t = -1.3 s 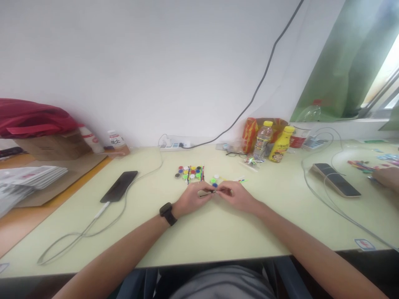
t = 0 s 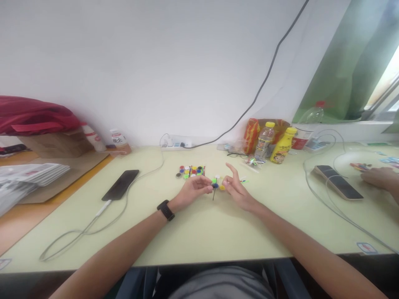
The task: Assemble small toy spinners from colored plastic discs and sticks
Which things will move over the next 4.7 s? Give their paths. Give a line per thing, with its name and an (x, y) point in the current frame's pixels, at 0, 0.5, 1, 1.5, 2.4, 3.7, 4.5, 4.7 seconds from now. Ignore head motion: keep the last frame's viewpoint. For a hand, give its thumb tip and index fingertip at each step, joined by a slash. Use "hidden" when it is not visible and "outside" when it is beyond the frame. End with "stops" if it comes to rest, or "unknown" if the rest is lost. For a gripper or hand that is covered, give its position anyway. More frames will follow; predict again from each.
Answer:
black disc-and-stick spinner: (214, 189) (216, 188) (216, 190) (220, 194) (266, 189) stops
blue plastic stick: (243, 182) (243, 182) (243, 182) (243, 182) (243, 182) (229, 175) (211, 190) (211, 191)
left hand: (213, 189)/(212, 185) (214, 190)/(212, 187) (215, 191)/(214, 188) (216, 190)/(216, 194) (213, 196)/(220, 187) (215, 191)/(214, 187) (216, 191)/(218, 188) (216, 192)/(217, 189)
right hand: (225, 182)/(217, 176) (218, 192)/(222, 189) (216, 193)/(217, 190) (220, 193)/(223, 196) (263, 180)/(261, 175) (231, 178)/(233, 179) (217, 190)/(216, 189) (218, 188)/(217, 188)

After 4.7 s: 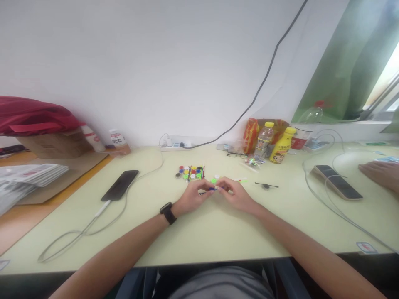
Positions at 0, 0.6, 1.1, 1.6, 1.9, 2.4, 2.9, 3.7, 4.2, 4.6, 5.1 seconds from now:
blue plastic stick: (210, 191) (214, 188) (213, 188) (215, 189) (216, 192) (217, 193) (252, 196) hidden hidden hidden hidden
yellow plastic disc: (221, 188) (221, 188) (221, 188) (221, 188) (221, 188) (221, 188) (221, 188) (216, 196) stops
left hand: (215, 192)/(217, 190) (213, 187)/(213, 184) (213, 187)/(211, 184) (214, 188)/(212, 185) (215, 192)/(213, 189) (216, 191)/(213, 195) (219, 203)/(225, 189) (218, 199)/(222, 197) stops
right hand: (218, 188)/(216, 188) (222, 185)/(218, 177) (222, 185)/(230, 196) (218, 190)/(221, 188) (217, 192)/(220, 189) (218, 195)/(220, 197) (251, 198)/(255, 196) (236, 185)/(230, 185) (237, 182)/(235, 185) (237, 181)/(233, 181) (233, 181)/(230, 175)

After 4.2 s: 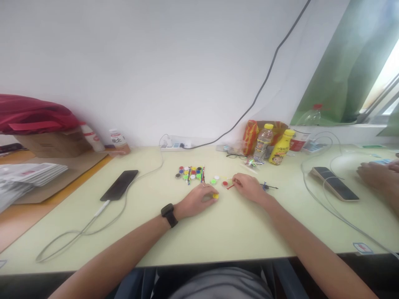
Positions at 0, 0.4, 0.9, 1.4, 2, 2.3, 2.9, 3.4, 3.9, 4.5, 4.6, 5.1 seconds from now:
yellow plastic disc: (216, 196) (215, 196) (215, 197) (214, 194) (211, 188) (211, 188) (212, 191) (212, 191) (212, 190) (214, 190) (214, 188) (212, 184)
yellow plastic stick: (231, 184) (231, 184) (232, 183) (234, 182) (232, 178) (228, 178) (213, 189) (212, 192) (210, 191) (211, 192) (213, 192) (212, 187)
left hand: (218, 201)/(220, 197) (218, 201)/(219, 197) (217, 201)/(219, 197) (216, 198)/(217, 193) (216, 194)/(214, 188) (215, 193)/(214, 188) (216, 199)/(218, 191) (216, 192)/(218, 192) (216, 195)/(215, 191) (213, 191)/(215, 189) (213, 191)/(215, 186) (211, 187)/(211, 184)
right hand: (237, 182)/(234, 185) (236, 182)/(232, 182) (232, 181)/(229, 176) (232, 180)/(231, 182) (227, 178)/(227, 179) (225, 180)/(222, 179) (217, 189)/(216, 191) (217, 192)/(214, 196) (219, 190)/(218, 190) (220, 188)/(219, 187) (221, 186)/(219, 183) (222, 190)/(231, 208)

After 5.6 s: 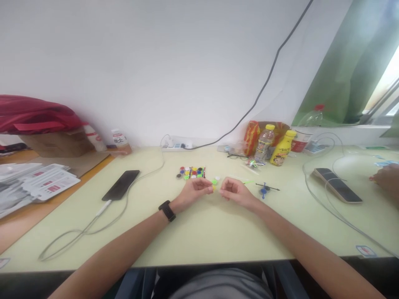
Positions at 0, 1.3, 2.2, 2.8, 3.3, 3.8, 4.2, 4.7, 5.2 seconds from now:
yellow plastic disc: (214, 187) (216, 189) (222, 202) hidden hidden hidden hidden hidden (269, 194)
yellow plastic stick: (214, 189) (216, 192) (225, 207) hidden hidden hidden hidden hidden (267, 192)
red plastic disc: (226, 184) (226, 184) (226, 184) (226, 184) (226, 184) (226, 184) (226, 184) (225, 184) (216, 198)
red plastic stick: (235, 188) (235, 188) (235, 188) (235, 188) (236, 187) (236, 187) (233, 180) (233, 183) (225, 185)
left hand: (213, 191)/(212, 186) (215, 194)/(213, 189) (221, 209)/(215, 206) (218, 198)/(218, 196) (217, 199)/(220, 188) (216, 198)/(219, 190) (216, 198)/(220, 189) (216, 198)/(219, 188) (219, 200)/(217, 197)
right hand: (219, 193)/(224, 192) (229, 185)/(238, 207) (218, 205)/(222, 204) (257, 200)/(254, 198) (245, 188)/(239, 188) (242, 185)/(241, 190) (238, 182)/(234, 180) (237, 184)/(231, 186) (230, 181)/(225, 183)

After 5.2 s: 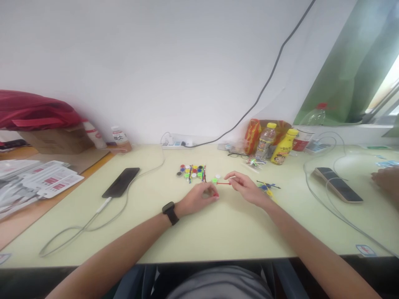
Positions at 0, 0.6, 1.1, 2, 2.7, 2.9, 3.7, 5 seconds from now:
red plastic disc: (216, 197) (214, 189) (213, 189) (214, 187) (215, 189) (216, 189) (214, 186) (224, 189)
red plastic stick: (226, 184) (216, 188) (214, 190) (213, 188) (213, 192) (215, 193) (215, 189) (224, 190)
left hand: (219, 198)/(217, 195) (219, 195)/(218, 190) (216, 194)/(217, 189) (216, 192)/(216, 189) (215, 188)/(213, 190) (215, 189)/(215, 185) (214, 186)/(215, 184) (217, 193)/(220, 184)
right hand: (230, 179)/(225, 181) (220, 191)/(219, 189) (221, 193)/(215, 196) (221, 191)/(214, 193) (222, 185)/(220, 184) (223, 183)/(222, 181) (223, 186)/(221, 169) (223, 189)/(222, 189)

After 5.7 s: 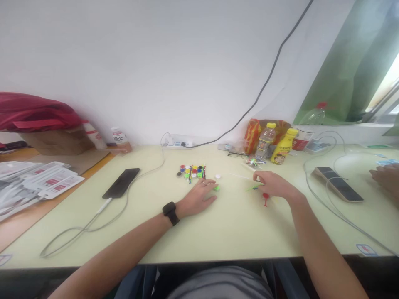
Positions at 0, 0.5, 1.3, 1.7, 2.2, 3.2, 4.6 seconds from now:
green plastic stick: (256, 186) (253, 185) (214, 189) (210, 191) (216, 194) (217, 190) hidden
left hand: (217, 198)/(221, 187) (217, 198)/(216, 197) (218, 192)/(221, 188) (217, 192)/(217, 189) (217, 193)/(219, 188) (216, 191)/(214, 186) (219, 196)/(218, 198)
right hand: (264, 190)/(257, 184) (257, 186)/(254, 187) (219, 189)/(217, 187) (220, 188)/(219, 186) (224, 183)/(221, 181) (220, 192)/(226, 192) (255, 188)/(246, 185)

